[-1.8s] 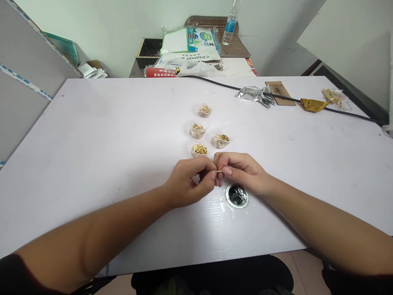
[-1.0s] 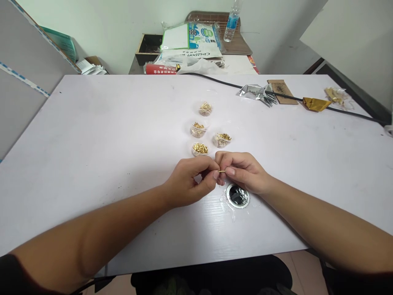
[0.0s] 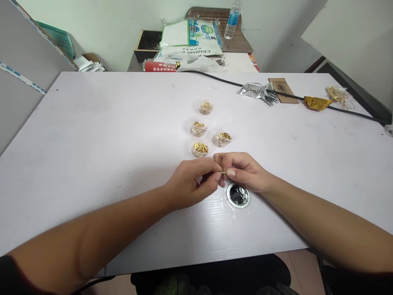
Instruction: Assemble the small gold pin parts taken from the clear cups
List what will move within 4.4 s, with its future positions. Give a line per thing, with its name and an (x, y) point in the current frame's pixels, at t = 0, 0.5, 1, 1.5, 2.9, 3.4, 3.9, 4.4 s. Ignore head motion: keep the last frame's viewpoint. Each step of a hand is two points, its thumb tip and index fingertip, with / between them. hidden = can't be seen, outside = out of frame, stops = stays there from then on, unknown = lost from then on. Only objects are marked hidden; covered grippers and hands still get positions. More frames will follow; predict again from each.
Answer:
left hand: (219, 176)/(221, 185) (218, 177)/(221, 184) (218, 173)/(217, 182) (217, 170)/(216, 182) (197, 143)/(202, 144) (199, 145)/(204, 148) (195, 140)/(196, 147) (195, 140)/(196, 147)
right hand: (225, 173)/(230, 182) (226, 171)/(230, 180) (225, 169)/(227, 180) (222, 167)/(226, 179) (217, 175)/(221, 172) (217, 171)/(220, 168) stops

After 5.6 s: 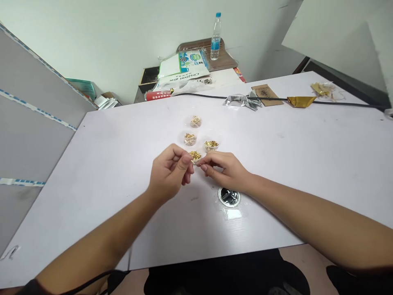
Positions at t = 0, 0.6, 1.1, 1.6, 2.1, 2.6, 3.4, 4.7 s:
tiny gold pin part: (192, 161) (197, 169) (197, 170) (197, 171) (199, 170) (200, 169) hidden hidden
left hand: (193, 152)/(190, 161) (195, 164)/(193, 173) (195, 165)/(194, 174) (196, 164)/(193, 174) (197, 167)/(192, 175) (198, 165)/(193, 174) (201, 168)/(193, 177) (200, 167)/(199, 173)
right hand: (202, 167)/(198, 168) (201, 172)/(204, 176) (203, 172)/(206, 178) (203, 173)/(205, 179) (204, 170)/(209, 178) (207, 168)/(212, 179) (210, 168)/(215, 179) (205, 170)/(207, 175)

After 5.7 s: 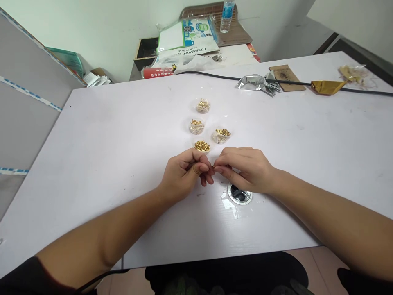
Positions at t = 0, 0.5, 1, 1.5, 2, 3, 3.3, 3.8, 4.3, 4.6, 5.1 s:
left hand: (211, 160)/(207, 168) (213, 162)/(205, 168) (212, 162)/(203, 168) (211, 163)/(203, 169) (211, 162)/(204, 169) (203, 164)/(209, 170) (204, 164)/(210, 168) (207, 163)/(209, 168) (213, 164)/(211, 178) (213, 162)/(213, 176) (215, 164)/(214, 176)

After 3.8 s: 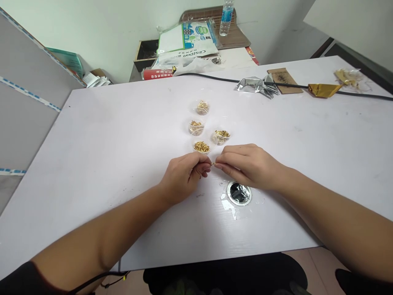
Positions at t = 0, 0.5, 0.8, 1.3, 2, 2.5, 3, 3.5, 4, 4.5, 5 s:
left hand: (206, 164)/(209, 169) (213, 165)/(210, 178) (213, 163)/(212, 177) (214, 165)/(213, 177) (214, 170)/(212, 179) (211, 173)/(212, 178) (212, 172)/(212, 179) (212, 171)/(211, 178) (214, 168)/(211, 176) (208, 171)/(209, 178) (208, 172)/(208, 178)
right hand: (219, 165)/(218, 169) (220, 166)/(219, 172) (219, 167)/(216, 173) (220, 168)/(218, 175) (225, 168)/(221, 176) (225, 167)/(222, 176) (221, 169)/(221, 175) (221, 167)/(218, 175) stops

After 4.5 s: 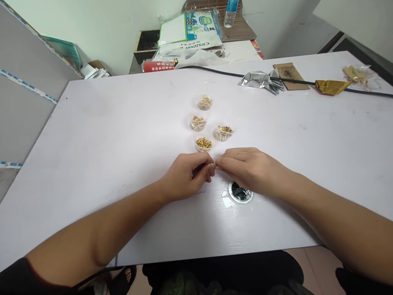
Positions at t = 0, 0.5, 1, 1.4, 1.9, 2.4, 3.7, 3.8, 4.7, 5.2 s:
left hand: (210, 168)/(211, 175) (210, 169)/(210, 176) (215, 162)/(211, 172) (217, 159)/(208, 175) (212, 155)/(210, 170) (214, 157)/(209, 174) (219, 164)/(211, 175) (219, 163)/(211, 175) (218, 161)/(213, 173) (216, 161)/(210, 172)
right hand: (223, 167)/(219, 173) (222, 166)/(219, 172) (221, 164)/(225, 169) (219, 162)/(220, 167) (220, 160)/(216, 165) (221, 165)/(220, 174) stops

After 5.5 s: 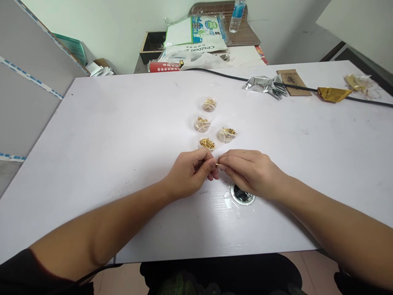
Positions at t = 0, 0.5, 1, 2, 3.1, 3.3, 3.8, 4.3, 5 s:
left hand: (218, 160)/(213, 171) (216, 158)/(213, 169) (218, 159)/(213, 170) (216, 159)/(211, 171) (223, 156)/(213, 177) (225, 158)/(214, 178) (225, 159)/(215, 178) (226, 160)/(215, 176) (228, 164)/(214, 178)
right hand: (224, 166)/(222, 175) (222, 164)/(220, 174) (222, 164)/(219, 175) (220, 163)/(219, 172) (221, 154)/(237, 184) (220, 154)/(238, 185) (220, 154)/(238, 184) (219, 153)/(237, 185) (216, 155)/(239, 182)

